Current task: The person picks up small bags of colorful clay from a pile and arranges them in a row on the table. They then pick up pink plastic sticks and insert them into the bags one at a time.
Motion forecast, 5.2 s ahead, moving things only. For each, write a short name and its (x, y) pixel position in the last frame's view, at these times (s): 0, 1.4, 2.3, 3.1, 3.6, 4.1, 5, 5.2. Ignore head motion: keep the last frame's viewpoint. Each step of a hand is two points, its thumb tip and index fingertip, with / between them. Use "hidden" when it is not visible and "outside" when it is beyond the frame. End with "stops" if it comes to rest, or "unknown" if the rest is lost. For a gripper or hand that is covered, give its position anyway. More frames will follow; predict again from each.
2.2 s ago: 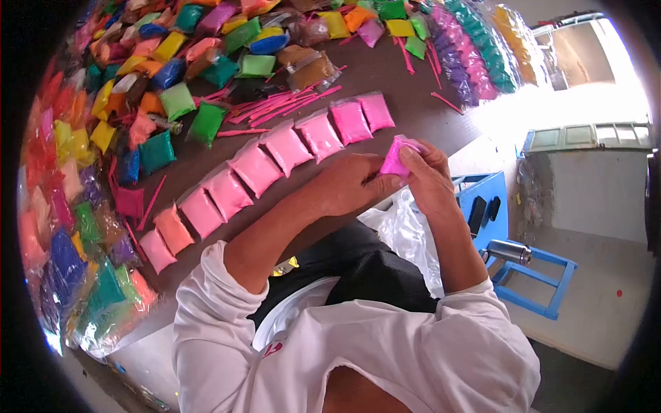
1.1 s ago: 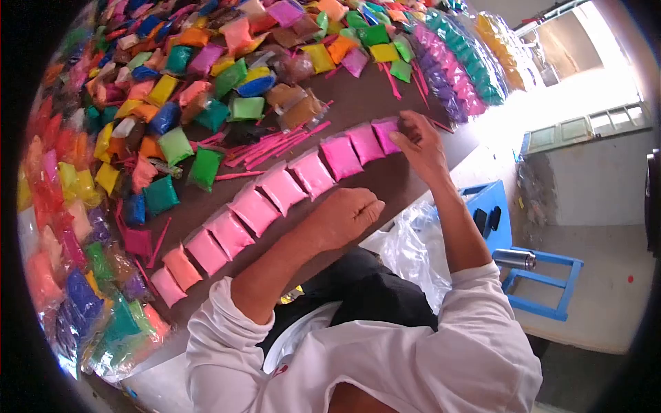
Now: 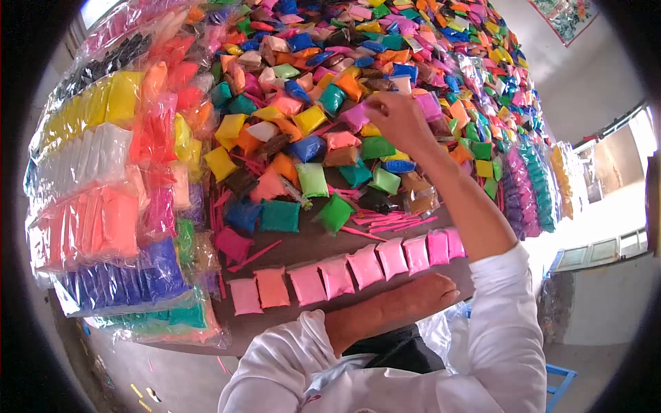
purple-pink clay bag: (356, 116) (459, 269) (449, 272) (440, 292) stops
left hand: (457, 295)/(445, 296) (464, 291)/(458, 294) (462, 280)/(451, 292) (458, 298)/(444, 299) stops
right hand: (368, 113)/(373, 103) (470, 271)/(467, 258) (473, 265)/(464, 261) (467, 292)/(461, 294) (468, 285)/(463, 294) (467, 287)/(460, 292) (462, 291)/(456, 283) (467, 290)/(460, 285)

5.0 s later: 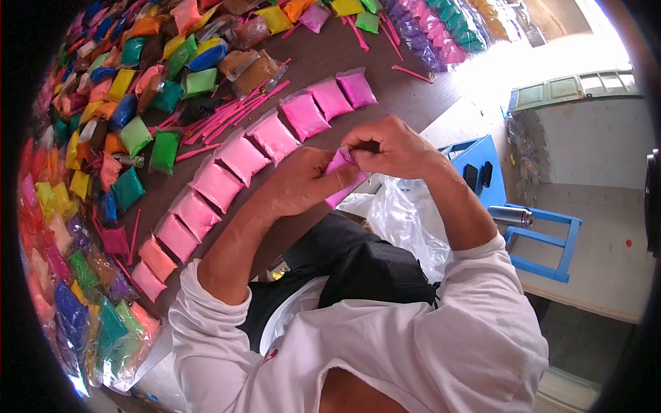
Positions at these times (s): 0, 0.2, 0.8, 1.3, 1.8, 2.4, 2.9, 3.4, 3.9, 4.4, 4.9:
left hand: (353, 171)/(344, 179) (353, 169)/(343, 180) (355, 169)/(342, 179) (355, 171)/(345, 178) (356, 171)/(340, 181) (357, 173)/(351, 177) (353, 168)/(344, 179) (350, 172)/(346, 175) (350, 176)/(348, 175) (351, 178)/(356, 155) (350, 175)/(346, 176)
right hand: (358, 157)/(344, 150) (363, 153)/(351, 151) (360, 164)/(356, 160) (357, 158)/(352, 162) (361, 168)/(353, 161) (362, 160)/(353, 157) (357, 156)/(346, 147) (348, 156)/(335, 141) (355, 157)/(338, 143) (352, 160)/(335, 144) (351, 153)/(343, 148)

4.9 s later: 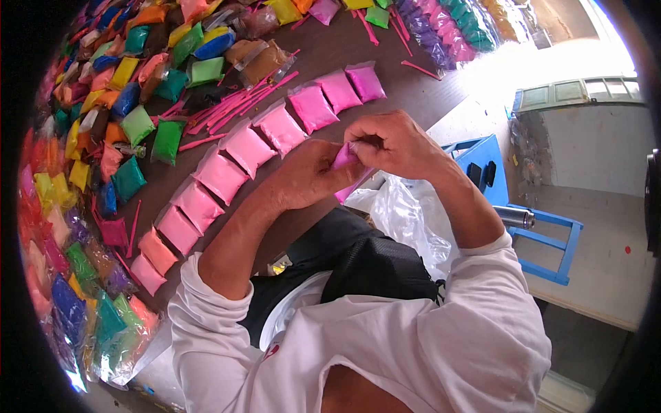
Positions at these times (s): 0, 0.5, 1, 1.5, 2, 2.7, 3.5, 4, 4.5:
right hand: (360, 148)/(352, 142) (362, 152)/(356, 147) (384, 131)/(379, 129) (441, 159)/(441, 153) (371, 149)/(373, 164) (417, 147)/(412, 141) (375, 163)/(372, 172) (386, 172)/(379, 166) (391, 154)/(386, 165)

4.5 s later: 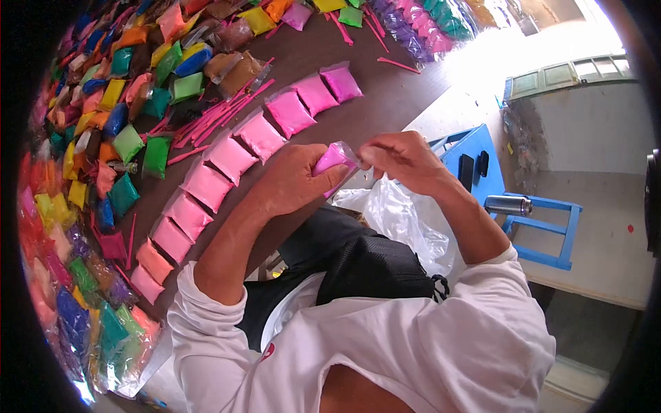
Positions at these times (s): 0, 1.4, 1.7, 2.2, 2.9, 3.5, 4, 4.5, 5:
purple-pink clay bag: (335, 163) (335, 161) (336, 161) (385, 89) (360, 70) (360, 69) (360, 71) (377, 103) (355, 151)
left hand: (344, 171)/(330, 172) (345, 162)/(338, 168) (342, 155)/(336, 168) (344, 175)/(331, 177) (341, 172)/(331, 175) (340, 174)/(333, 173) (341, 174)/(330, 172) (343, 163)/(325, 172) (342, 157)/(332, 165)
right hand: (367, 151)/(365, 162) (362, 173)/(352, 163) (352, 154)/(347, 153) (393, 73)/(389, 74) (360, 78)/(367, 72) (360, 79)/(364, 77) (364, 76)/(377, 67) (376, 104)/(384, 97) (365, 152)/(373, 144)

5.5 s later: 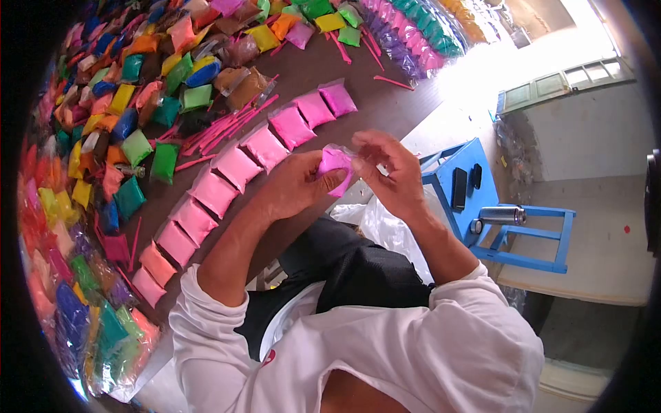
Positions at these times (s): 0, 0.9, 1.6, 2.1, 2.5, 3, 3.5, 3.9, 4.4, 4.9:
right hand: (355, 162)/(357, 145) (346, 164)/(345, 154) (344, 163)/(341, 150) (344, 163)/(342, 152) (345, 161)/(342, 149) (341, 162)/(340, 153) (340, 164)/(341, 154) (339, 161)/(337, 151) (353, 148)/(350, 137) (345, 153)/(345, 147)

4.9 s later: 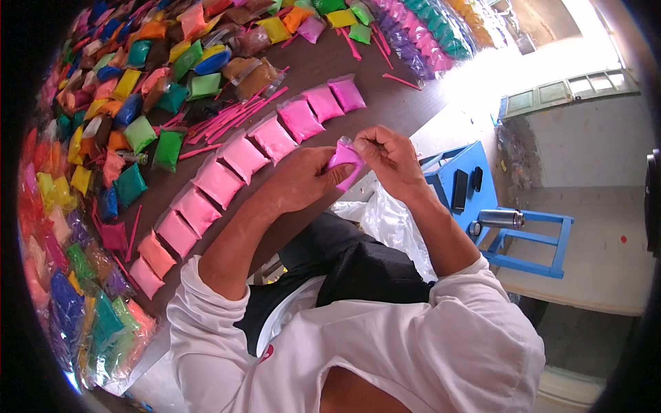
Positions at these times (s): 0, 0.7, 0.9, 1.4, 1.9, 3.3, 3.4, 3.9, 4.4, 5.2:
pink plastic stick: (402, 81) (402, 81) (402, 81) (402, 81) (402, 81) (432, 164) (439, 153) (441, 141) (439, 145) (417, 121)
right hand: (354, 148)/(355, 142) (364, 132)/(353, 136) (370, 143)/(358, 142) (366, 152)/(361, 147) (365, 153)/(363, 141) (437, 161)/(434, 164) (445, 157)/(440, 157) (439, 151)/(437, 143) (438, 156)/(435, 147) (433, 130)/(428, 120)

